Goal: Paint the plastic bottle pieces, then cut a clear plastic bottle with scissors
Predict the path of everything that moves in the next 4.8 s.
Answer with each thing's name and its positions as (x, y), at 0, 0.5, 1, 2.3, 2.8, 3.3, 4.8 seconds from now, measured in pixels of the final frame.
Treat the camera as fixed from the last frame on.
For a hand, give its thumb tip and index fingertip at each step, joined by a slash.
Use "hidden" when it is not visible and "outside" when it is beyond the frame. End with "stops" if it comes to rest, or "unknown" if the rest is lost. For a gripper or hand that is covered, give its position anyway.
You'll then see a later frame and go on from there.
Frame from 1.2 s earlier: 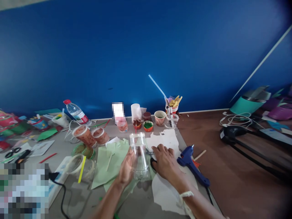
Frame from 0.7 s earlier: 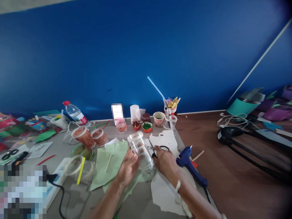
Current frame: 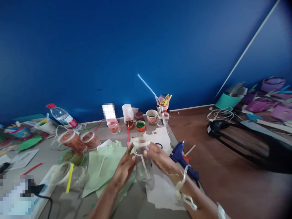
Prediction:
clear plastic bottle with taped rim: (144, 163) (147, 169) (144, 169) (143, 166) (143, 171) (139, 176) (143, 173)
right hand: (143, 152)/(137, 145) (135, 160)/(137, 144) (135, 162)/(137, 145) (137, 155)/(138, 148) (134, 161)/(135, 152) (137, 161)/(135, 160) (140, 154)/(134, 157)

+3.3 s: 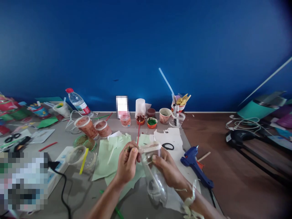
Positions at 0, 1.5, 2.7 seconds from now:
left hand: (135, 147)/(136, 157) (140, 143)/(140, 151) (139, 146)/(140, 149)
right hand: (153, 157)/(150, 155) (156, 151)/(149, 152) (159, 150)/(149, 154)

